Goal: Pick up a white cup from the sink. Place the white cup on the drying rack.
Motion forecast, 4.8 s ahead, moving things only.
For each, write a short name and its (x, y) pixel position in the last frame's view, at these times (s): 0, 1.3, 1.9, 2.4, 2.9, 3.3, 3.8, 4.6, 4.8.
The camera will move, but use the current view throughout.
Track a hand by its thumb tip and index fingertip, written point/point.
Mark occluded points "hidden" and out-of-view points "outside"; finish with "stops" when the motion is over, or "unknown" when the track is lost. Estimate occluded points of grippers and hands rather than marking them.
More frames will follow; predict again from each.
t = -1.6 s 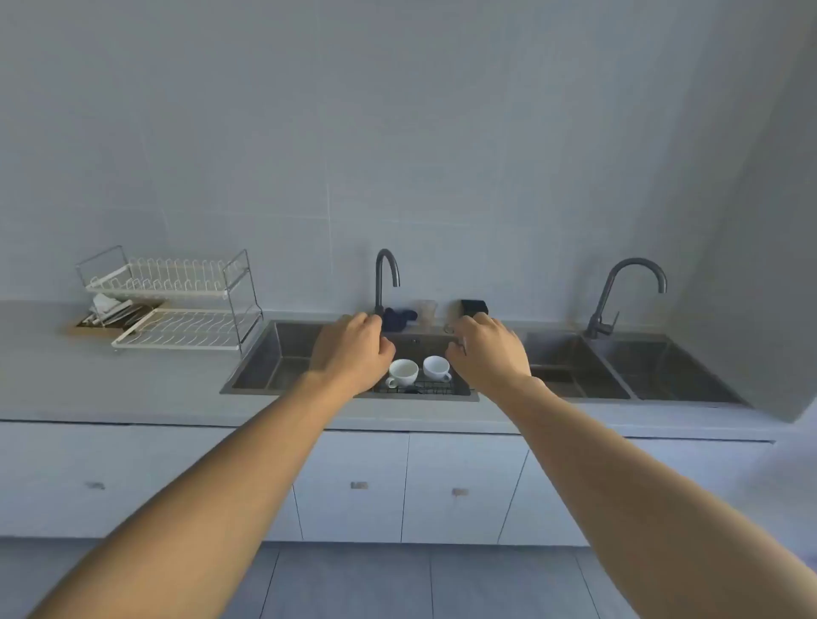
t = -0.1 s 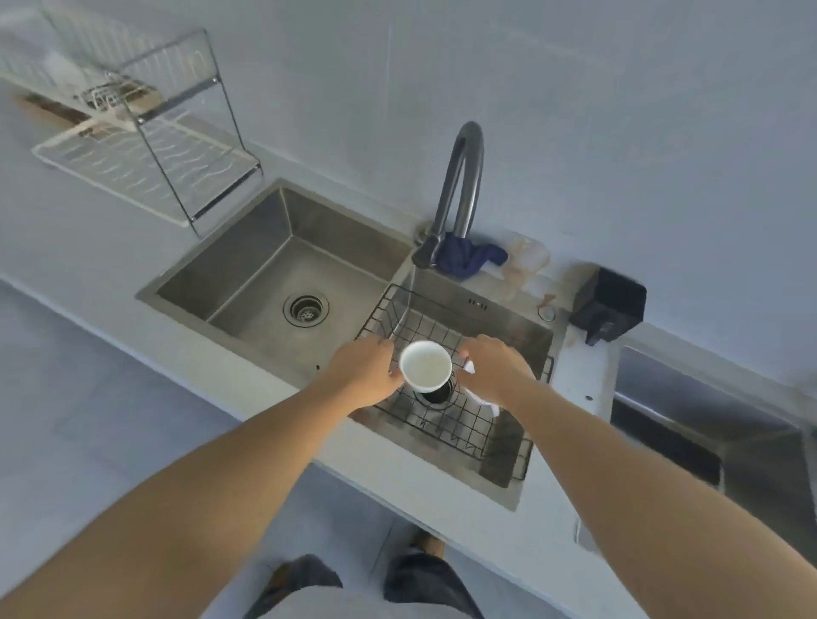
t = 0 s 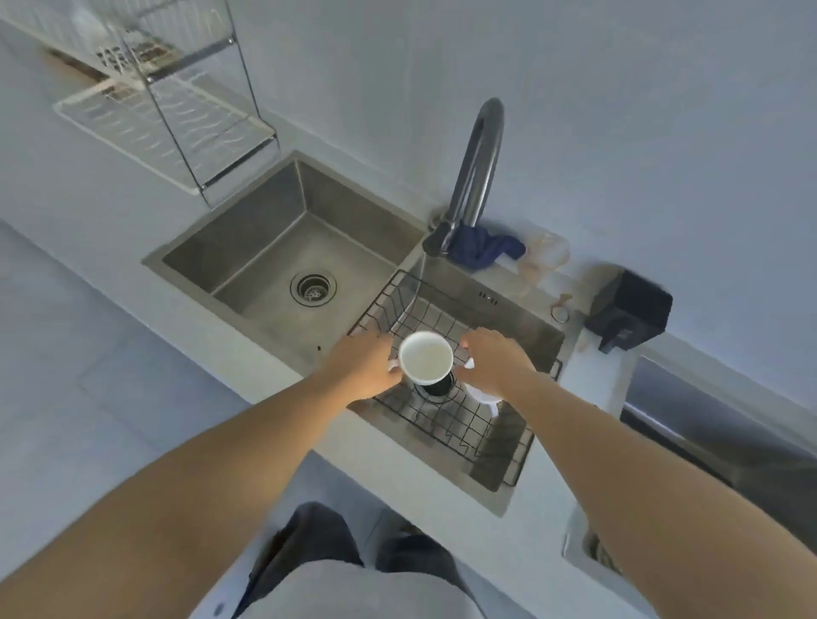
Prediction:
wide white cup with handle: (425, 359) (408, 332) (215, 259) (45, 213) (28, 138) (69, 111) (116, 96) (120, 89) (120, 89)
left hand: (398, 366)/(384, 350) (405, 361)/(389, 328) (199, 298)/(188, 260) (10, 246)/outside outside (37, 121)/(42, 102) (86, 103)/(103, 81) (82, 94)/(88, 63) (65, 89)/(71, 50)
right hand: (453, 366)/(463, 347) (428, 359)/(424, 316) (226, 293)/(217, 246) (37, 244)/(53, 192) (17, 156)/(33, 122) (55, 123)/(82, 96) (113, 116)/(120, 89) (115, 110)/(160, 94) (99, 113)/(147, 104)

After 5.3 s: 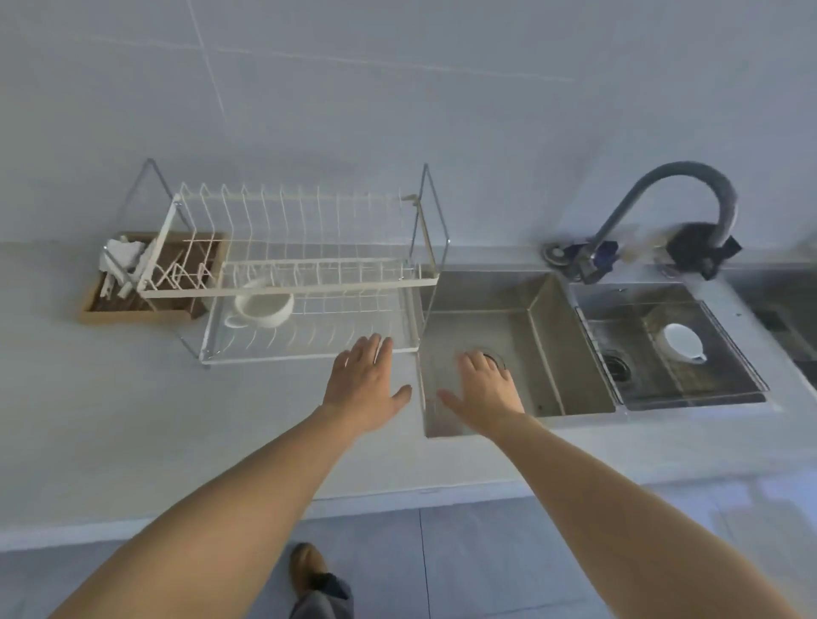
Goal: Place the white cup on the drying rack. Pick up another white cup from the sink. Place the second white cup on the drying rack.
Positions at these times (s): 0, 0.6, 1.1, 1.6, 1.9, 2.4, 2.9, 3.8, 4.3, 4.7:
smaller white cup with handle: (680, 343) (680, 343) (680, 343) (680, 343) (675, 340) (677, 340) (680, 327) (503, 402) (346, 370) (342, 328)
left hand: (409, 382)/(386, 334) (695, 433)/(658, 380) (715, 362)/(686, 331) (686, 358)/(661, 326) (670, 361)/(651, 330) (671, 357)/(662, 330) (675, 346)/(664, 314) (504, 437)/(486, 387) (342, 401)/(329, 359) (330, 353)/(329, 314)
right hand: (440, 389)/(457, 356) (738, 437)/(762, 409) (755, 375)/(772, 359) (702, 359)/(712, 350) (685, 357)/(694, 344) (683, 359)/(692, 345) (686, 348)/(697, 329) (519, 430)/(518, 392) (362, 395)/(372, 361) (347, 352)/(368, 325)

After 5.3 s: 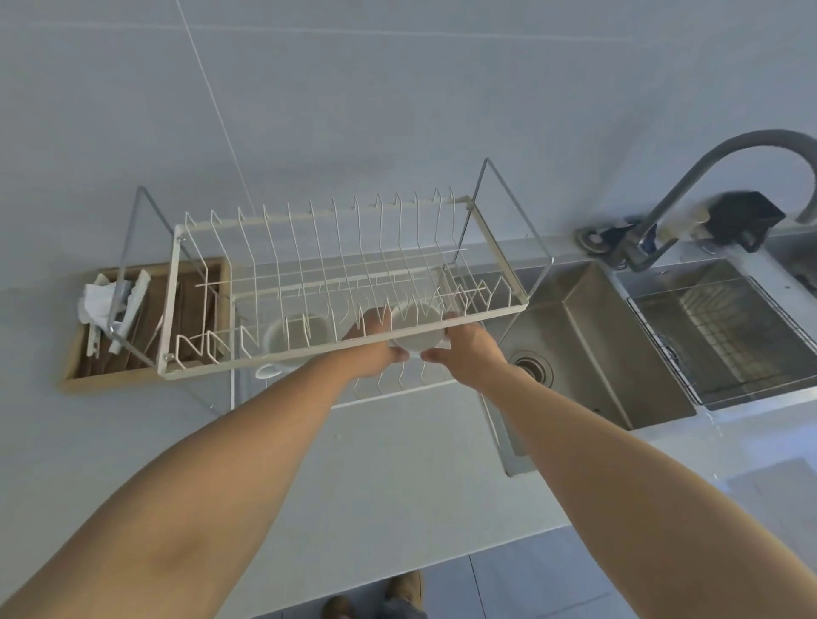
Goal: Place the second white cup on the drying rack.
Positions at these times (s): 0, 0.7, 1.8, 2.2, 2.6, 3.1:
left hand: (405, 355)/(405, 324) (396, 344)/(384, 319) (263, 380)/(257, 381) (265, 373)/(270, 379) (303, 375)/(301, 398) (310, 377)/(306, 395)
right hand: (425, 355)/(437, 328) (414, 344)/(432, 315) (442, 341)/(447, 339) (437, 342)/(445, 348) (424, 351)/(430, 359) (415, 354)/(423, 369)

